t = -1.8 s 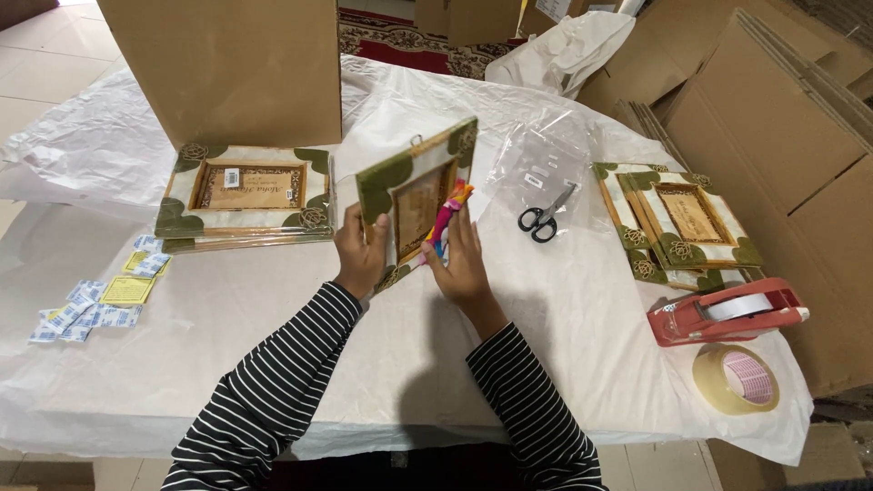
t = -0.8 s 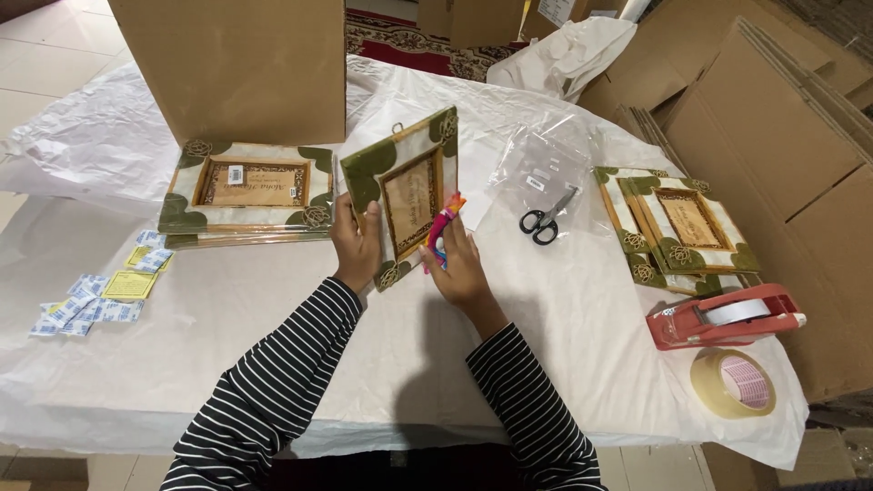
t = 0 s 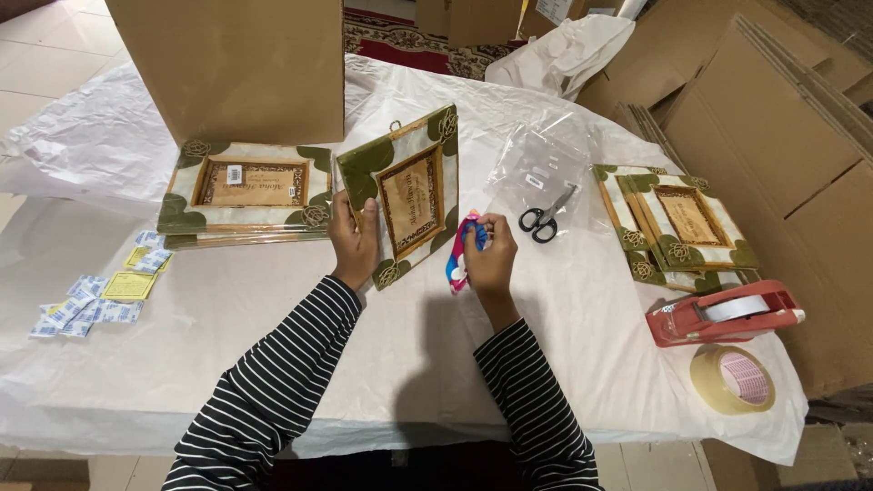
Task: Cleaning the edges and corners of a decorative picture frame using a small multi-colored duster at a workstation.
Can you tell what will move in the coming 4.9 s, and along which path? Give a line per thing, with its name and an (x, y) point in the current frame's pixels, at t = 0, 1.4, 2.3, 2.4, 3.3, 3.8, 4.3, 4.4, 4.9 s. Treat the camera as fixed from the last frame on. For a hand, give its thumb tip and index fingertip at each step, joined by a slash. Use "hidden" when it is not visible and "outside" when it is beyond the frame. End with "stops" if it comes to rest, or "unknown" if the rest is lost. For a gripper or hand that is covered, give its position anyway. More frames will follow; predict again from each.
green and white decorative picture frame: (406, 198) (407, 198) (406, 196) (406, 196) (408, 198) (409, 198) (409, 196) (408, 196) (421, 208)
small multi-colored duster cloth: (464, 248) (449, 247) (446, 239) (447, 251) (502, 229) (496, 229) (494, 237) (482, 248) (471, 223)
right hand: (471, 230)/(479, 224) (449, 232)/(455, 213) (439, 246)/(449, 229) (447, 240)/(451, 235) (487, 232)/(495, 220) (498, 226)/(493, 220) (486, 237)/(498, 222) (486, 238)/(495, 226) (464, 228)/(474, 214)

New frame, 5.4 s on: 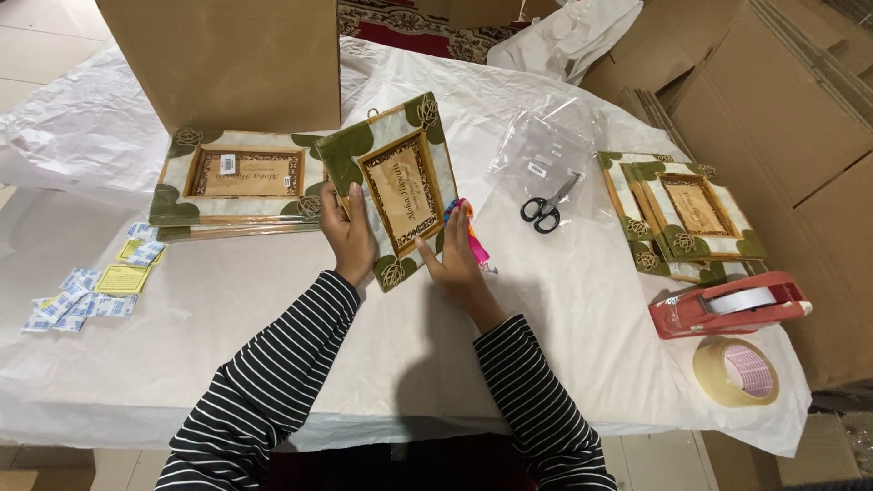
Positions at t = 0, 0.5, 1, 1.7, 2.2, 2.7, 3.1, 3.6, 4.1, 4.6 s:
small multi-colored duster cloth: (465, 229) (468, 233) (460, 221) (456, 221) (467, 214) (464, 215) (462, 216) (465, 224) (453, 236) (440, 246)
right hand: (414, 242)/(453, 204) (409, 251)/(449, 219) (418, 243)/(450, 223) (458, 232)/(468, 204) (454, 222)/(460, 204) (460, 226)/(469, 211) (453, 230)/(459, 210) (462, 230)/(467, 214) (455, 247)/(457, 237) (441, 253)/(444, 242)

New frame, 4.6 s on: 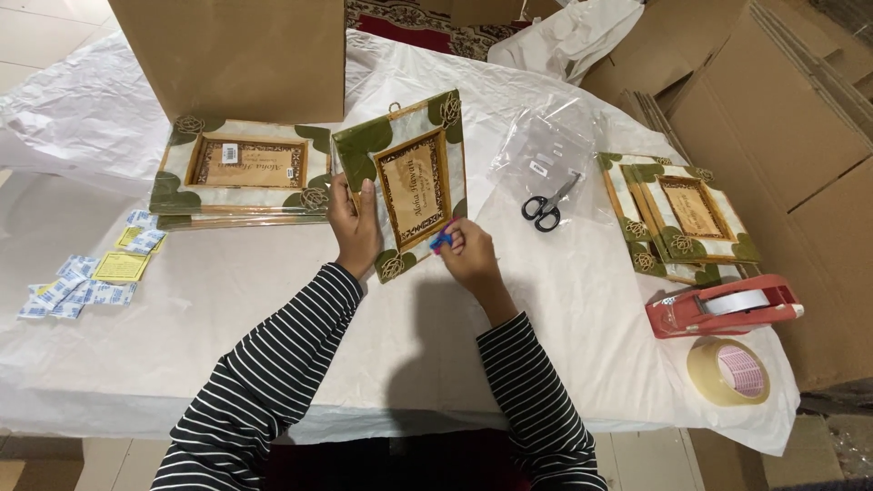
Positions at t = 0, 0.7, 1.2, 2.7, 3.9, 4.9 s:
green and white decorative picture frame: (409, 185) (411, 186) (415, 188) (417, 189) (428, 195) (478, 218)
small multi-colored duster cloth: (442, 241) (425, 237) (411, 251) (422, 242) (460, 212) (497, 232)
left hand: (365, 181)/(368, 176) (364, 182)/(366, 176) (371, 186)/(371, 180) (374, 192)/(374, 183) (388, 203)/(388, 193) (439, 257)/(434, 239)
right hand: (443, 248)/(446, 238) (429, 246)/(420, 237) (417, 254)/(410, 249) (425, 255)/(418, 245) (458, 221)/(452, 214) (496, 217)/(496, 218)

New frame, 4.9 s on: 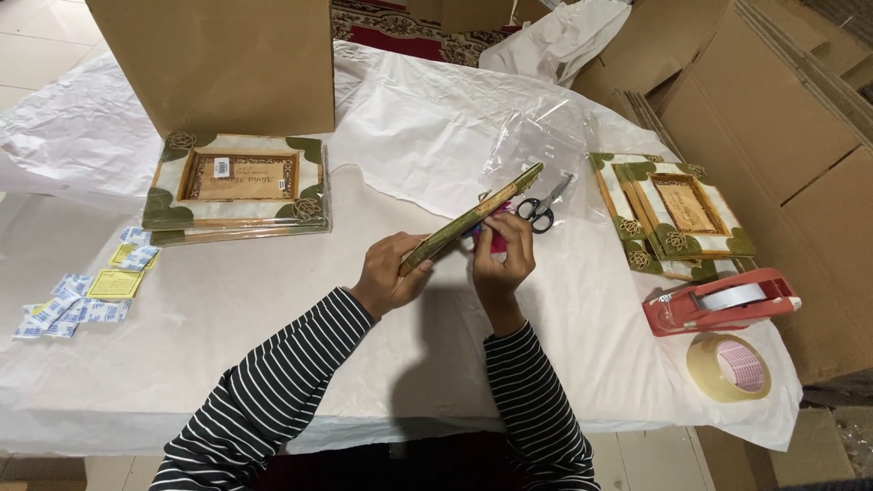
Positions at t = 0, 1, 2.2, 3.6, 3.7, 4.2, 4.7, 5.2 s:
green and white decorative picture frame: (468, 222) (452, 202) (433, 201) (451, 221) (453, 220) (437, 212) stops
small multi-colored duster cloth: (488, 235) (435, 245) (447, 235) (427, 230) (430, 223) (418, 262) stops
left hand: (431, 262)/(426, 244) (411, 242)/(404, 236) (409, 222)/(390, 209) (429, 242)/(409, 223) (425, 238)/(409, 224) (417, 220)/(394, 207) stops
right hand: (486, 220)/(486, 221) (426, 245)/(427, 243) (455, 239)/(443, 239) (434, 248)/(427, 231) (430, 245)/(423, 234) (418, 271)/(412, 272) (420, 278)/(413, 280) (425, 273)/(422, 275)

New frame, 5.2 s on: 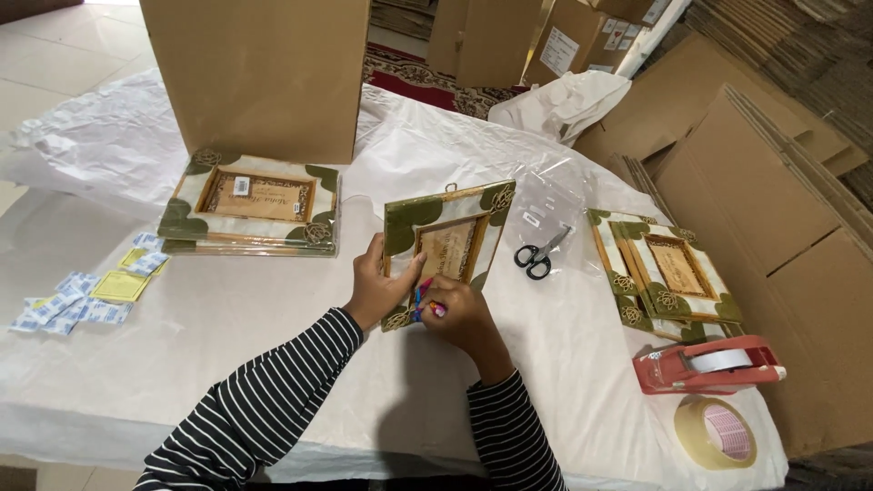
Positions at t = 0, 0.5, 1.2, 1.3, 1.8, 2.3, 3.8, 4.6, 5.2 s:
small multi-colored duster cloth: (426, 297) (445, 287) (457, 281) (459, 276) (473, 251) (480, 244) (425, 289) (451, 279) (473, 264)
right hand: (427, 305)/(423, 307) (445, 297)/(444, 299) (455, 291)/(455, 296) (460, 289)/(459, 291) (473, 263)/(472, 256) (431, 278)/(477, 236) (417, 297)/(414, 296) (452, 284)/(450, 285) (469, 267)/(465, 266)

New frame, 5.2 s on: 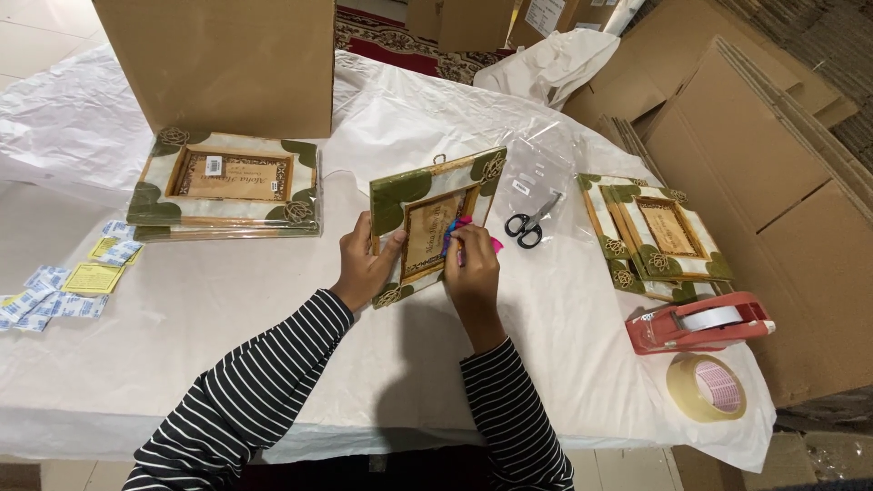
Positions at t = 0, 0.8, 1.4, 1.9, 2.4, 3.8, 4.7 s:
small multi-colored duster cloth: (461, 236) (458, 218) (439, 222) (461, 216) (429, 235) (417, 258) (420, 263)
right hand: (457, 240)/(453, 239) (407, 267)/(440, 214) (390, 274)/(408, 230) (414, 250)/(449, 214) (387, 279)/(406, 236) (409, 267)/(405, 260) (413, 268)/(412, 260)

